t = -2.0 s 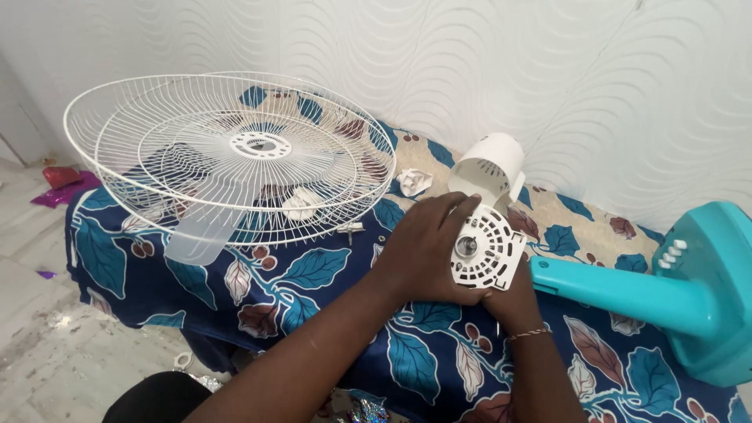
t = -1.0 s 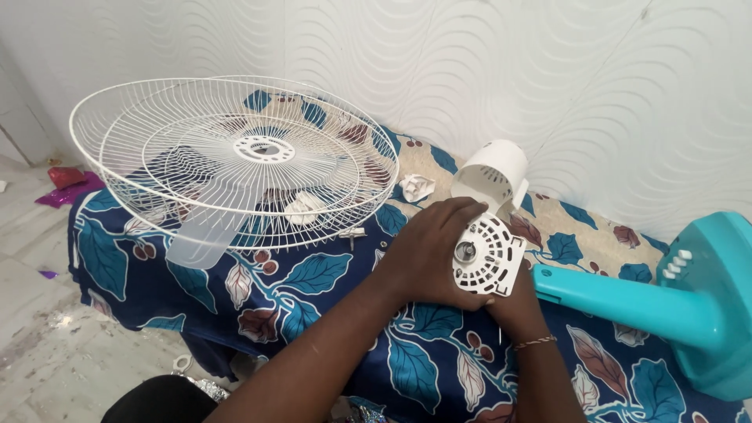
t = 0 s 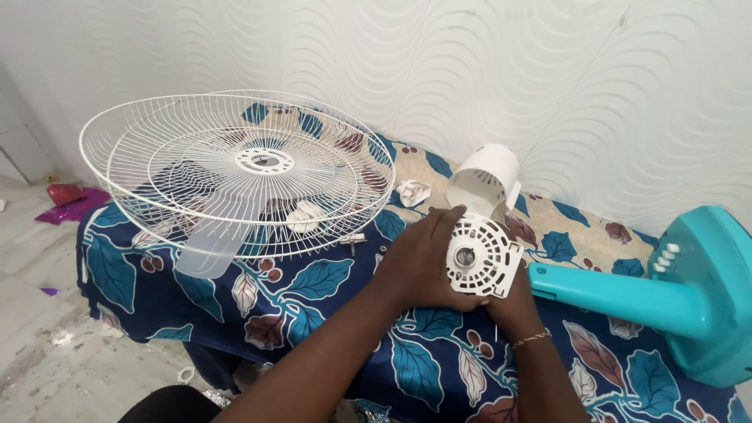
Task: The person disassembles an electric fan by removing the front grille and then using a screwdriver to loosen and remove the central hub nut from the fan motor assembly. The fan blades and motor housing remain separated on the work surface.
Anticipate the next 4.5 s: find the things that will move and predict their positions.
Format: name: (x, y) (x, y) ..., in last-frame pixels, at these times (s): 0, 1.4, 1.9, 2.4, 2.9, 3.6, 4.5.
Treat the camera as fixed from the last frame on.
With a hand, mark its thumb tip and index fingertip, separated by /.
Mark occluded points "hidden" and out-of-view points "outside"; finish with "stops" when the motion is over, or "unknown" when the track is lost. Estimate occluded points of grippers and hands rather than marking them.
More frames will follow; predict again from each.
fan motor with white vented front plate: (482, 256) (479, 258) (476, 263) (475, 267) (472, 260) (470, 251) (468, 248)
left hand: (483, 303)/(461, 207) (483, 303)/(465, 206) (484, 301)/(477, 218) (482, 303)/(484, 231) (472, 303)/(484, 228) (458, 287)/(477, 217) (463, 284)/(469, 210)
right hand: (464, 269)/(472, 240) (464, 267)/(472, 239) (460, 264)/(469, 234) (456, 267)/(479, 226) (458, 266)/(485, 228) stops

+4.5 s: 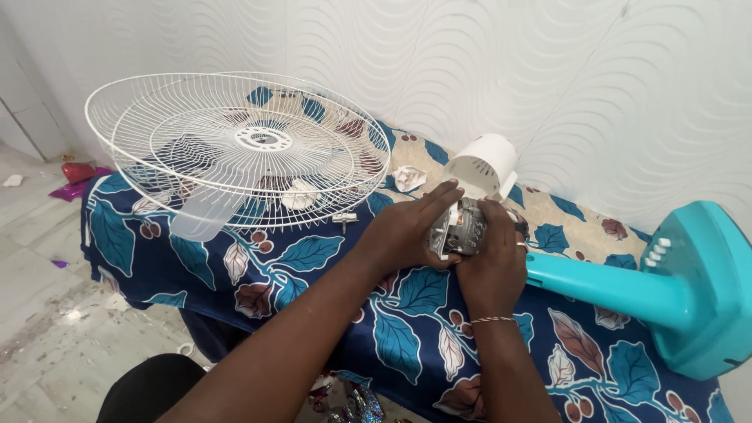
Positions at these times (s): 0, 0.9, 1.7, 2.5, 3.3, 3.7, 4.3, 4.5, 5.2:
fan motor with white vented front plate: (459, 229) (471, 218) (469, 222) (463, 226) (459, 232) (463, 232) (459, 225) stops
yellow-handled screwdriver: hidden hidden hidden (529, 250) (508, 199) (501, 196) (477, 176) stops
left hand: (453, 265)/(461, 191) (471, 271)/(446, 171) (468, 274)/(442, 178) (466, 275)/(443, 186) (456, 284)/(441, 187) (458, 283)/(441, 189) (458, 276)/(439, 183) stops
right hand: (458, 249)/(483, 207) (461, 248)/(476, 208) (462, 231)/(478, 202) (513, 249)/(555, 222) (520, 193)/(545, 159) (509, 188)/(527, 152) (482, 173)/(481, 128) (473, 174)/(468, 125) (479, 162)/(481, 120)

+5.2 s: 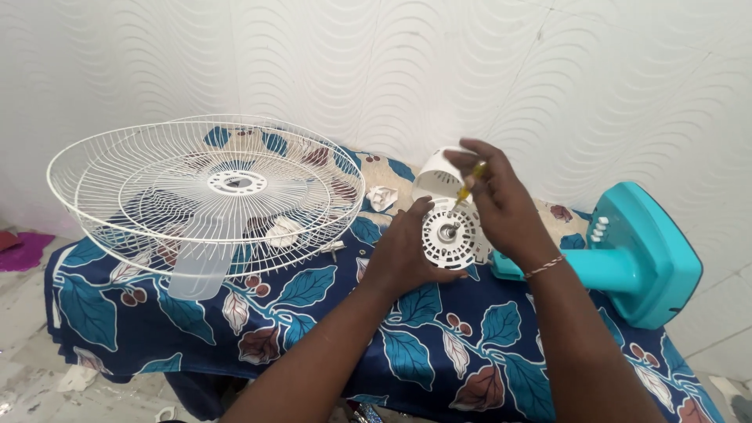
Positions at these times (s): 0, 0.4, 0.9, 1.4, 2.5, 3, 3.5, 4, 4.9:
yellow-handled screwdriver: (466, 188) (468, 188) (559, 191) (497, 244) (507, 242) (504, 244) (505, 244) (518, 247) (473, 205)
right hand: (468, 180)/(465, 145) (471, 182)/(471, 151) (538, 187)/(544, 171) (470, 233)/(482, 216) (481, 223)/(487, 211) (480, 223)/(485, 210) (484, 223)/(486, 211) (532, 233)/(539, 219) (481, 205)/(487, 185)

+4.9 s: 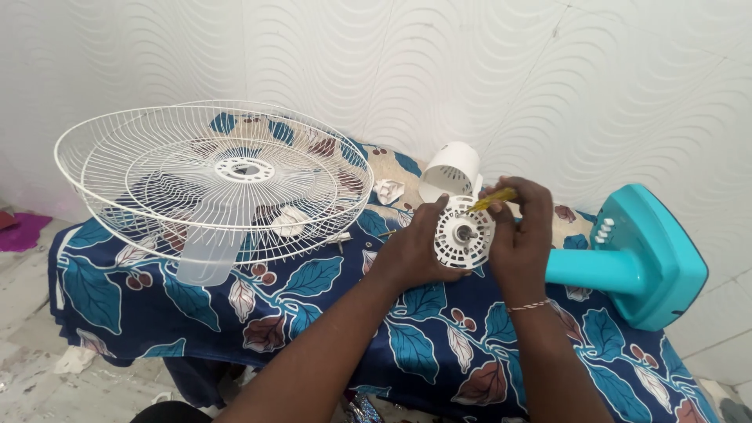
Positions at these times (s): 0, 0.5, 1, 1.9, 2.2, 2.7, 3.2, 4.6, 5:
fan motor with white vented front plate: (463, 234) (461, 235) (461, 235) (459, 237) (463, 237) (458, 238) (464, 238) (474, 206) (472, 203)
yellow-handled screwdriver: (486, 201) (475, 202) (471, 206) (470, 209) (472, 201) (469, 209) (486, 204) (523, 178) (514, 175)
left hand: (465, 276)/(444, 195) (465, 275)/(441, 195) (465, 276)/(441, 194) (464, 277)/(439, 196) (466, 278)/(441, 194) (465, 282)/(455, 196) (467, 279)/(458, 193) (475, 235)/(463, 169) (474, 232)/(461, 170)
right hand: (494, 202)/(501, 182) (460, 209)/(467, 185) (464, 206)/(469, 187) (469, 217)/(467, 193) (472, 204)/(468, 172) (471, 217)/(462, 186) (495, 211)/(492, 178) (527, 170)/(535, 143) (510, 165)/(523, 136)

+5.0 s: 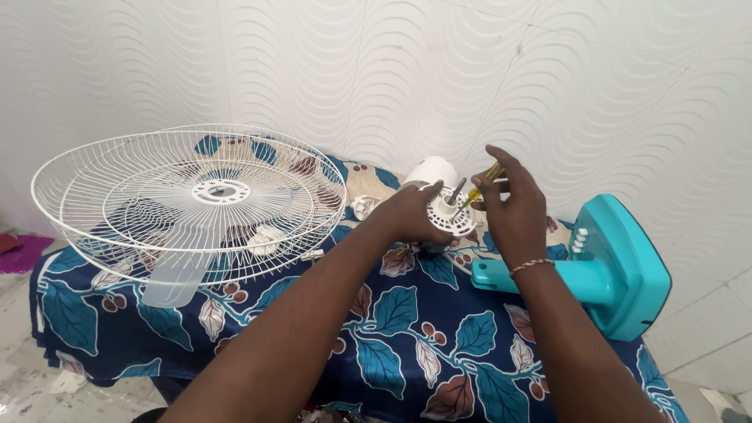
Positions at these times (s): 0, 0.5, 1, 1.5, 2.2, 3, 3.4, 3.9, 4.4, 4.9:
yellow-handled screwdriver: (478, 189) (468, 180) (505, 172) (469, 211) (473, 203) (495, 177) (479, 178) (477, 179) (471, 179) (477, 183)
left hand: (448, 246)/(437, 183) (449, 239)/(435, 181) (447, 239)/(434, 181) (448, 239)/(434, 181) (452, 210)/(433, 176) (447, 214)/(437, 176) stops
right hand: (474, 180)/(486, 150) (466, 171)/(470, 137) (493, 171)/(495, 155) (453, 210)/(457, 207) (448, 206)/(453, 210) (508, 158)/(516, 136) (484, 160)/(491, 139) (485, 163)/(492, 141) (473, 166)/(477, 140) (482, 168)/(490, 147)

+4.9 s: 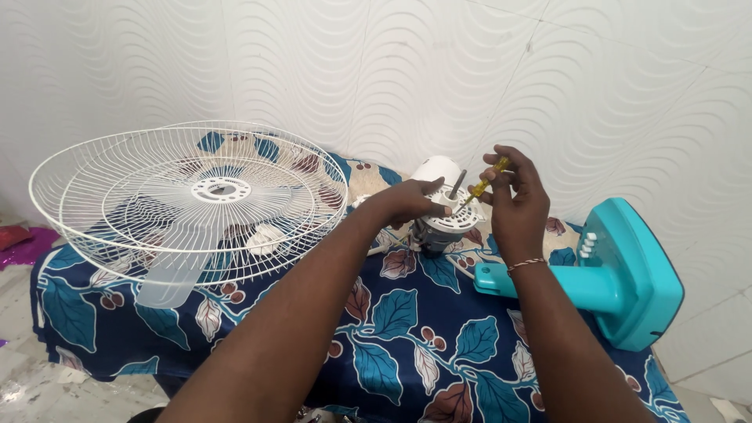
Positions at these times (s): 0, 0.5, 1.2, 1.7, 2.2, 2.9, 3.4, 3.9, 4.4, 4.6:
right hand: (487, 171)/(495, 149) (482, 171)/(492, 147) (474, 173)/(490, 144) (479, 174)/(501, 133) (476, 173)/(497, 131) (477, 174)/(498, 129) (478, 176)/(498, 132) (470, 179)/(487, 146) (476, 176)/(500, 141) (475, 178)/(496, 143)

